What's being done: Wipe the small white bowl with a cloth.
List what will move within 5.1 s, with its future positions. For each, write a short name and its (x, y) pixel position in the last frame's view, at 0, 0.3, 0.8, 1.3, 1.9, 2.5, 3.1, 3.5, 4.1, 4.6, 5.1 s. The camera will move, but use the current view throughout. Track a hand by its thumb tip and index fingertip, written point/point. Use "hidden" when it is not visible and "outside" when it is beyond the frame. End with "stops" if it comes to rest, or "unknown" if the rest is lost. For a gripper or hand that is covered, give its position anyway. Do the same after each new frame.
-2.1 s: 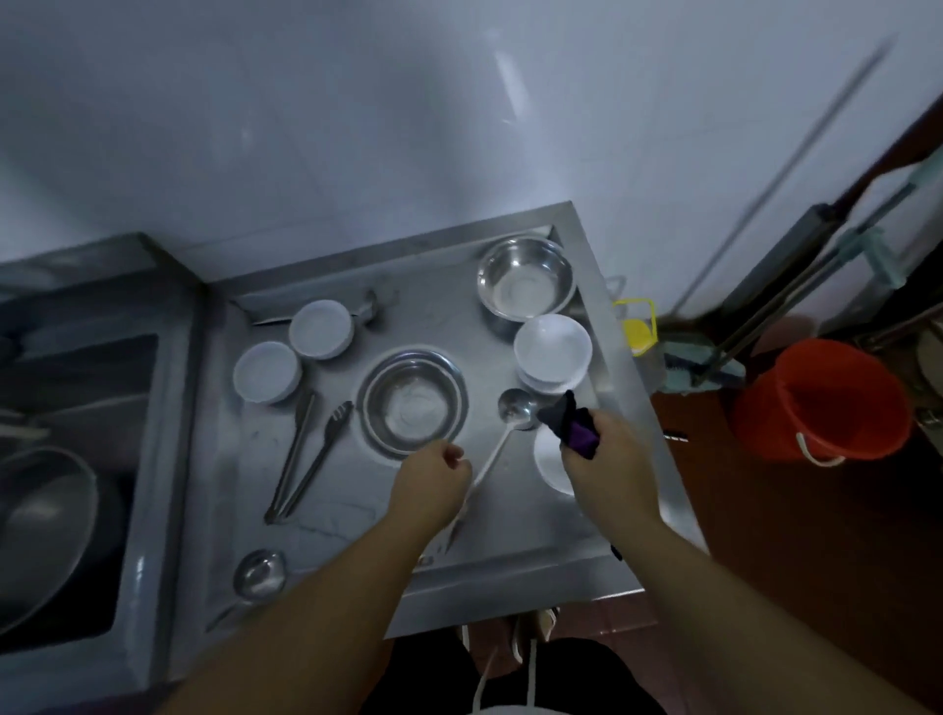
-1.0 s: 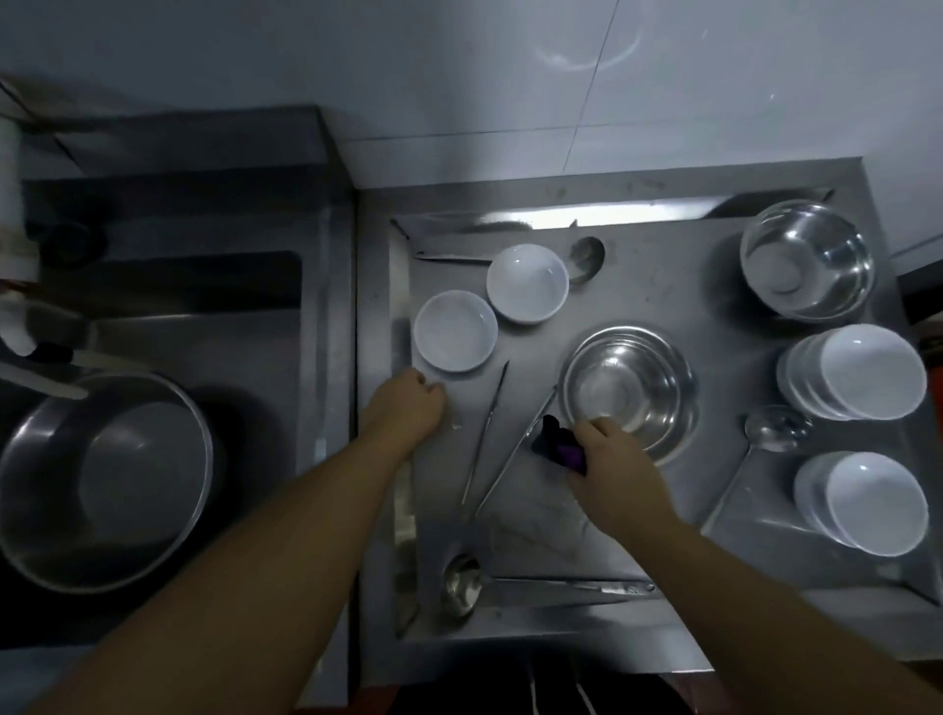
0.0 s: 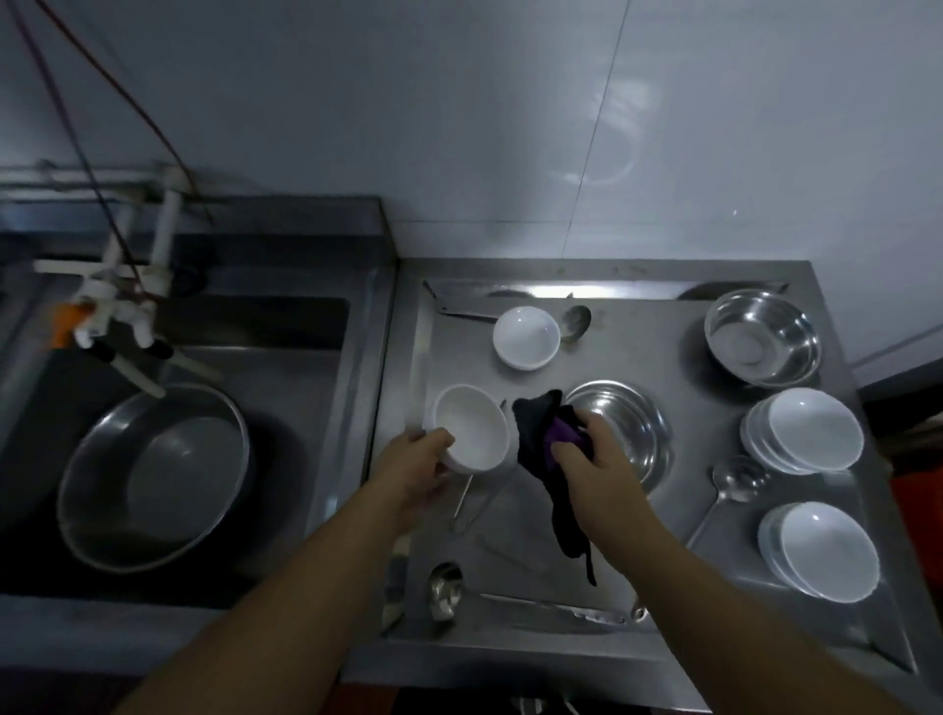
dark cloth with purple patch: (550, 447) (557, 437) (641, 477) (478, 400) (506, 493) (549, 553) (595, 576) (616, 556) (740, 446) (636, 289) (631, 487)
small white bowl: (471, 429) (536, 491) (573, 491) (437, 406) (415, 383) (454, 400) (521, 438) (581, 388) (538, 488) (530, 489) (603, 439)
left hand: (451, 441)/(450, 442) (538, 465)/(546, 451) (606, 464)/(611, 416) (438, 388)/(476, 340) (424, 435)/(466, 303) (502, 458)/(474, 317) (557, 540)/(517, 324) (490, 413)/(547, 399) (564, 482)/(585, 426) (499, 536)/(566, 435) (560, 537)/(628, 358)
right hand: (556, 447)/(550, 423) (564, 473)/(556, 411) (632, 513)/(595, 482) (468, 402)/(463, 418) (493, 366)/(441, 412) (488, 371)/(431, 359) (574, 361)/(499, 387) (718, 374)/(603, 370) (638, 498)/(654, 408) (647, 312)/(592, 298) (733, 321)/(598, 314)

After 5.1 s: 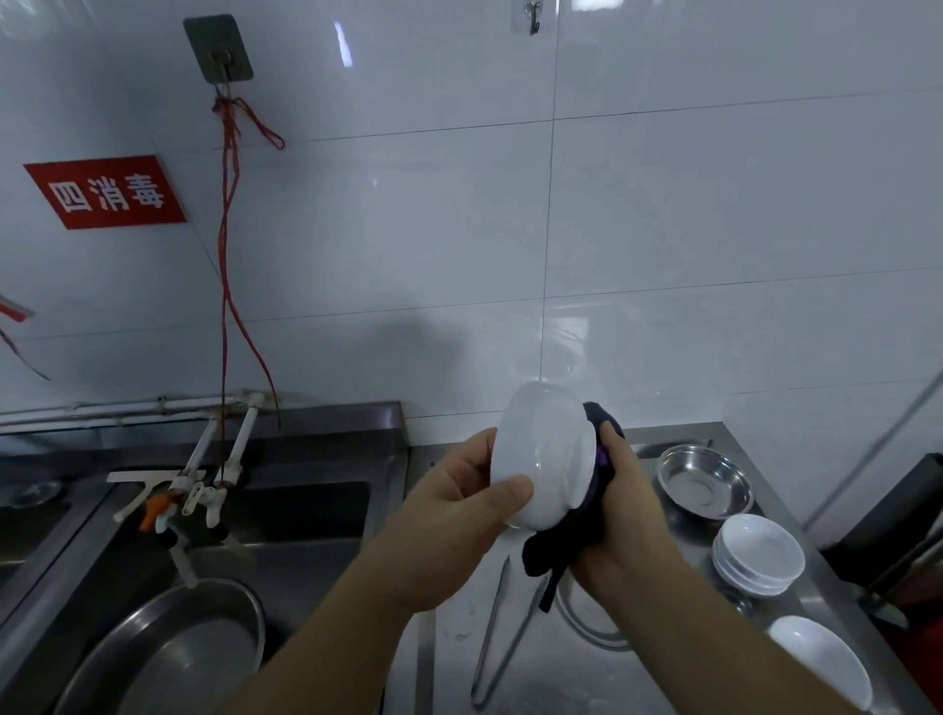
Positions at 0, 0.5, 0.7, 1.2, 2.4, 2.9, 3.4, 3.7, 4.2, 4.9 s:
dark cloth with purple patch: (579, 519) (581, 502) (581, 526) (591, 519) (576, 539) (582, 623) (705, 695) (810, 697) outside (932, 713)
small white bowl: (542, 456) (538, 448) (551, 464) (569, 453) (530, 482) (546, 539) (643, 601) (734, 616) (895, 677) (846, 670)
left hand: (529, 478)/(543, 423) (517, 441)/(539, 403) (552, 480)/(566, 429) (576, 490)/(589, 446) (558, 528)/(570, 517) (488, 515)/(508, 524) (587, 563)/(599, 561) (674, 581)/(689, 581) (840, 639)/(848, 637) (790, 640)/(787, 635)
right hand: (597, 422)/(545, 431) (592, 421)/(559, 429) (593, 447)/(559, 458) (605, 445)/(570, 458) (534, 474)/(550, 476) (586, 519)/(572, 524) (687, 606)/(697, 603) (779, 619)/(787, 618) outside (905, 686)/(919, 682)

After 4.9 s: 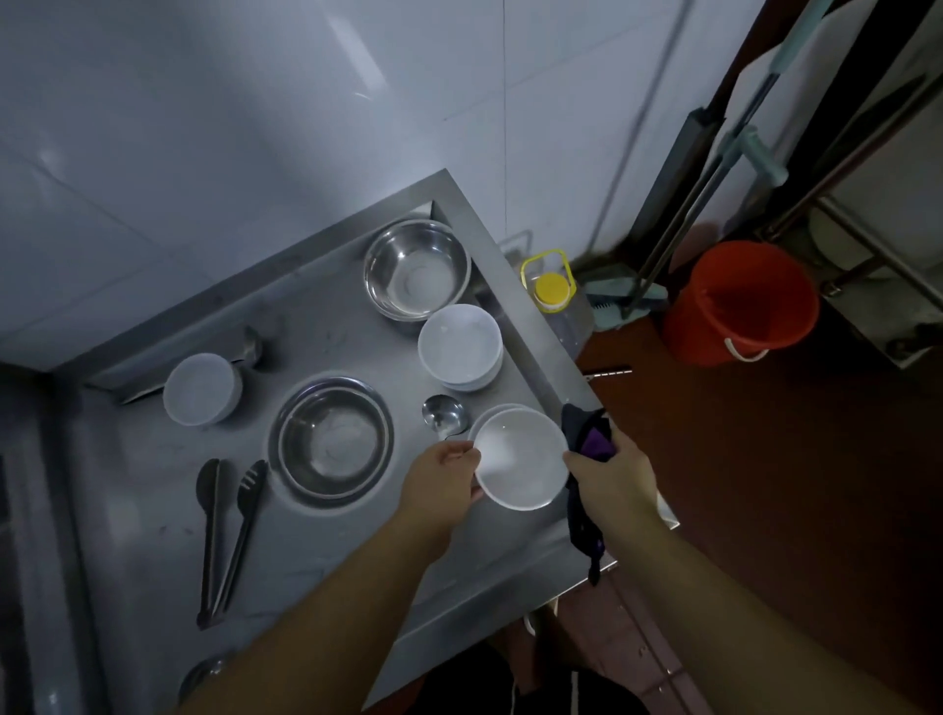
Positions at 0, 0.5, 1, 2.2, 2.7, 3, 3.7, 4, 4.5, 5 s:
dark cloth with purple patch: (586, 469) (571, 435) (584, 429) (224, 438) (252, 430) (245, 443) outside outside outside outside
small white bowl: (202, 389) (202, 389) (202, 389) (202, 389) (204, 387) (196, 408) (24, 557) outside outside outside
left hand: (471, 451)/(473, 443) (462, 444)/(470, 436) (440, 467)/(441, 464) (156, 467)/(165, 458) (189, 413)/(194, 418) (178, 428)/(182, 431) (16, 572)/(45, 550) outside outside outside
right hand: (567, 454)/(584, 439) (557, 443)/(568, 433) (567, 442)/(582, 431) (222, 454)/(235, 444) (246, 445)/(257, 439) (229, 451)/(246, 448) outside outside outside outside

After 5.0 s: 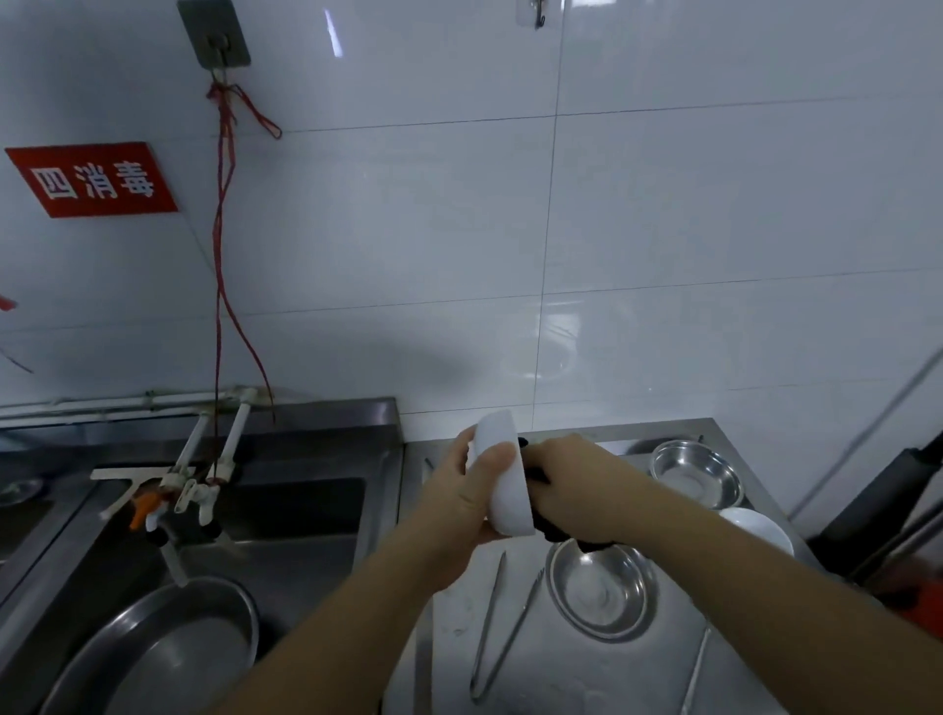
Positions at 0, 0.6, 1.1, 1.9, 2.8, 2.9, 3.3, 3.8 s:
dark cloth with purple patch: (542, 509) (552, 509) (591, 574) (597, 605) (596, 570) (587, 568) (603, 449) (572, 407)
small white bowl: (501, 472) (496, 476) (537, 500) (542, 506) (558, 466) (546, 464) (527, 477) (569, 491)
left hand: (515, 452)/(505, 429) (528, 474)/(528, 450) (567, 490)/(548, 443) (572, 523)/(548, 433) (515, 468)/(537, 466) (503, 454)/(523, 449) (520, 465)/(535, 452) (556, 491)/(574, 473)
right hand: (519, 474)/(512, 502) (553, 447)/(513, 468) (532, 493)/(540, 513) (543, 486)/(521, 497) (613, 447)/(556, 470) (610, 454)/(550, 482) (606, 423)/(599, 412) (583, 399)/(563, 411)

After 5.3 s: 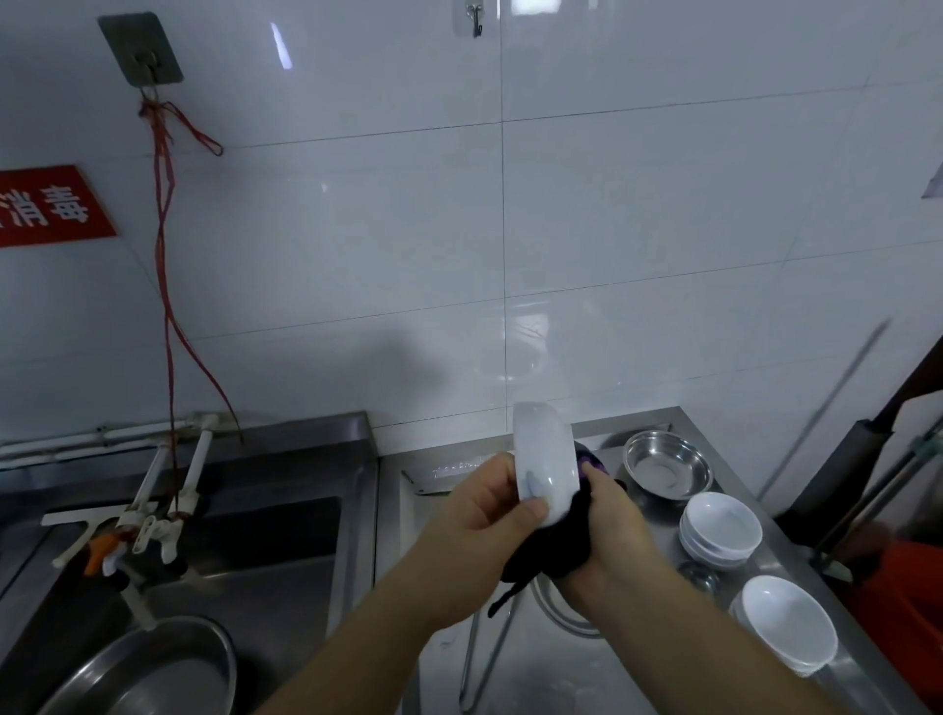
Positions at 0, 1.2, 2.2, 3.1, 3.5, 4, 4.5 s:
dark cloth with purple patch: (557, 538) (622, 481) (749, 638) (925, 600) (903, 581) (879, 577) (829, 553)
small white bowl: (544, 461) (553, 480) (655, 598) (827, 606) (822, 607) (806, 603) (797, 606)
left hand: (546, 493)/(560, 462) (581, 523)/(590, 511) (607, 579)/(614, 574) (772, 600)/(768, 590) (767, 610)/(774, 597) (749, 605)/(762, 593) (694, 632)/(683, 623)
right hand: (571, 464)/(526, 475) (569, 473)/(573, 461) (684, 587)/(690, 579) (873, 620)/(880, 604) (864, 615)/(859, 595) (848, 614)/(844, 596) (799, 593)/(799, 581)

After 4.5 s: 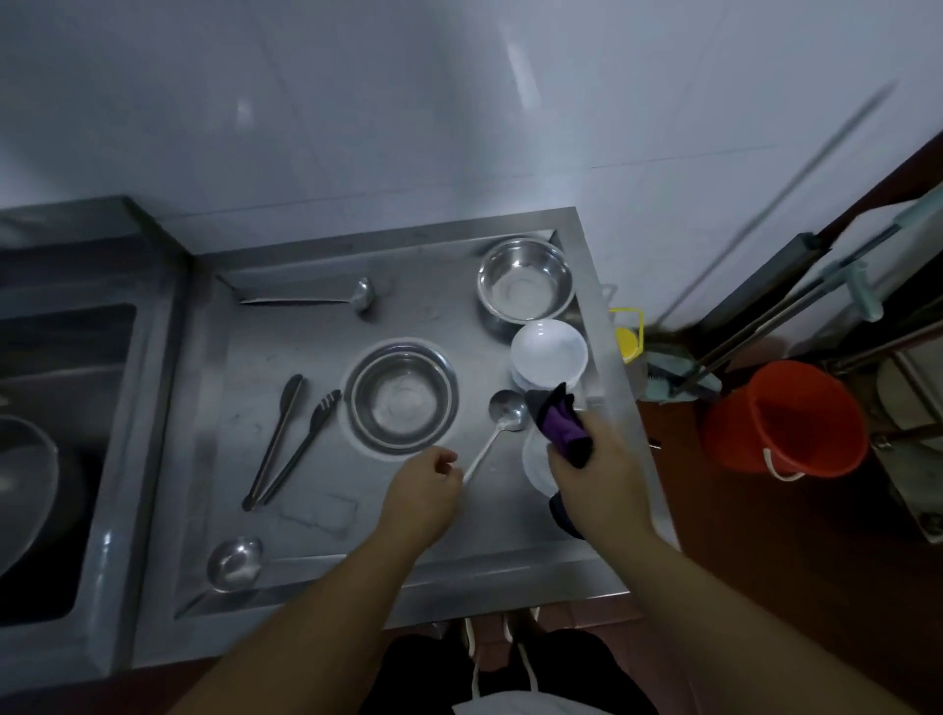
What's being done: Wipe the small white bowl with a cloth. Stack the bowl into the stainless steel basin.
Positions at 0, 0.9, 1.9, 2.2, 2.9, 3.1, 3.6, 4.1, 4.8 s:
dark cloth with purple patch: (561, 427) (365, 586) (472, 544) (472, 544) (472, 544) (472, 544) (472, 544) (472, 544) hidden
small white bowl: (541, 461) (541, 461) (541, 461) (582, 449) (573, 449) (586, 446) (612, 334) (559, 222) (530, 244)
stack of white bowls: (539, 464) (539, 464) (539, 464) (571, 455) (564, 460) (574, 455) (591, 349) (551, 247) (527, 264)
left hand: (454, 468)/(454, 457) (330, 565)/(338, 538) (501, 460)/(494, 444) (535, 433)/(536, 442) (527, 443)/(540, 455) (539, 438)/(548, 447) (543, 330)/(559, 356) (512, 213)/(523, 245) (494, 243)/(508, 265)
right hand: (554, 448)/(558, 437) (393, 614)/(388, 556) (595, 438)/(607, 405) (615, 425)/(603, 429) (599, 432)/(582, 446) (610, 424)/(595, 439) (642, 306)/(613, 335) (589, 204)/(570, 236) (554, 237)/(543, 250)

